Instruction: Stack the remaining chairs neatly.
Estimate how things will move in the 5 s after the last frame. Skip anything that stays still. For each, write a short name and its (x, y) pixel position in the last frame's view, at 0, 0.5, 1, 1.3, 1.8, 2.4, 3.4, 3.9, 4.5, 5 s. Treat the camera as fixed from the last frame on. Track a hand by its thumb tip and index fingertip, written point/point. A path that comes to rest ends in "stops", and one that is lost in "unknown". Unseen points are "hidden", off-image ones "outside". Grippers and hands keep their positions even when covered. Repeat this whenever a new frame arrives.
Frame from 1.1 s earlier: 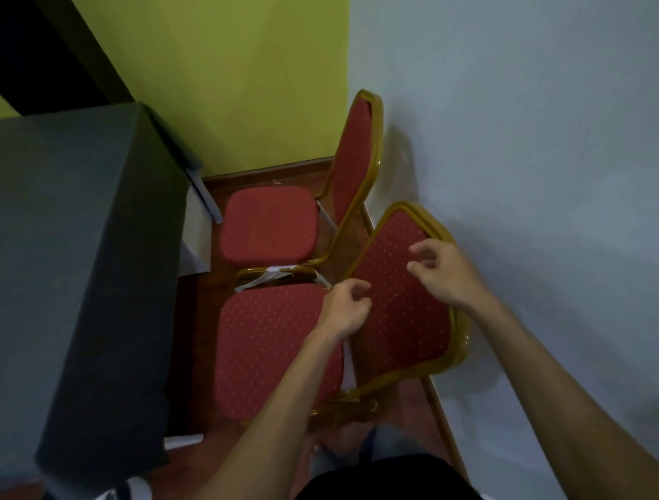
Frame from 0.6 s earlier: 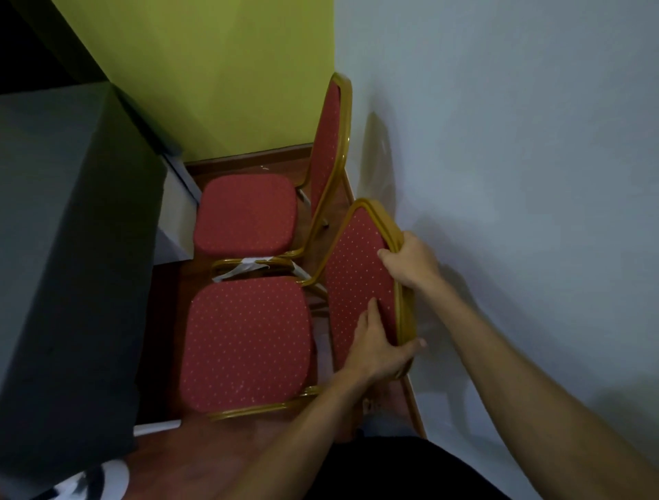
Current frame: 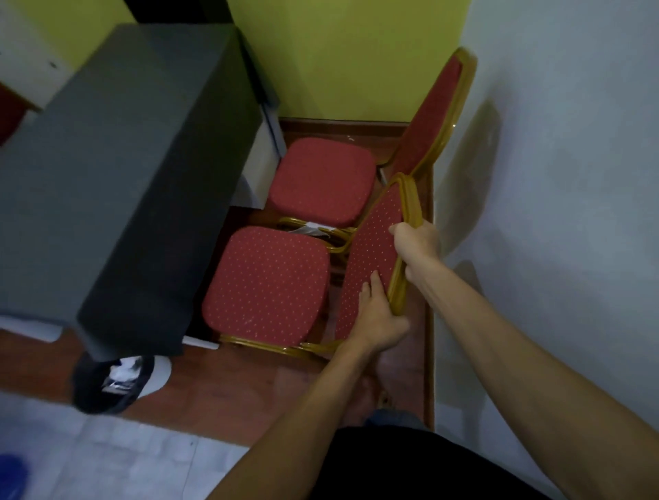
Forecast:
red padded chair with gold frame: (283, 289) (252, 282) (251, 281) (251, 285) (255, 278) (253, 279) (260, 263) stops
red padded chair with gold frame: (338, 182) (338, 182) (338, 182) (338, 182) (338, 182) (338, 182) (340, 169) (315, 162) (290, 166) (290, 170)
left hand: (407, 326)/(369, 273) (336, 305)/(314, 263) (334, 304)/(311, 262) (333, 304)/(313, 263) (343, 298)/(329, 281) (370, 186)/(348, 164) (443, 130)/(425, 115) (400, 116)/(381, 95) (362, 111)/(344, 90) (366, 117)/(356, 110)
right hand: (397, 230)/(394, 225) (330, 223)/(330, 219) (328, 222)/(330, 226) (321, 224)/(325, 231) (312, 209)/(325, 234) (385, 147)/(381, 152) (446, 75)/(447, 84) (394, 69)/(396, 78) (353, 69)/(356, 74) (354, 54)/(358, 102)

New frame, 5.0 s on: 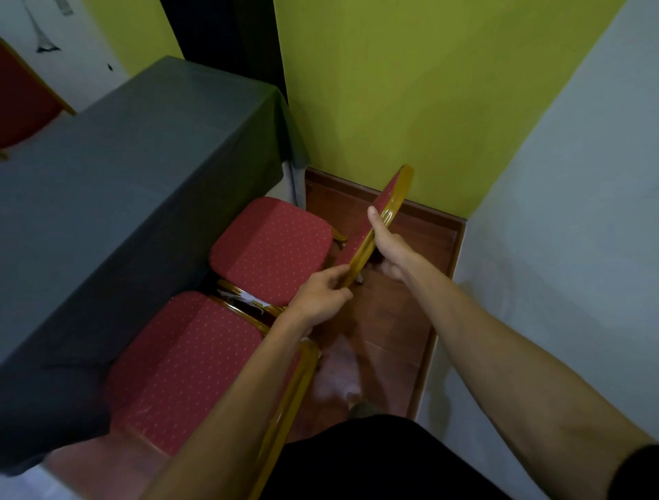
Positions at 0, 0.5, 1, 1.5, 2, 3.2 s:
red padded chair with gold frame: (204, 376) (203, 386) (196, 390) (191, 395) (188, 396) (181, 403)
left hand: (352, 296)/(348, 269) (283, 439)/(277, 399) outside/(252, 431) outside/(251, 436) outside/(248, 437) outside/(239, 455)
right hand: (364, 206)/(363, 242) (277, 352)/(295, 351) (273, 401)/(322, 354) (271, 399)/(311, 350) (265, 398)/(313, 368) (240, 445)/(236, 460)

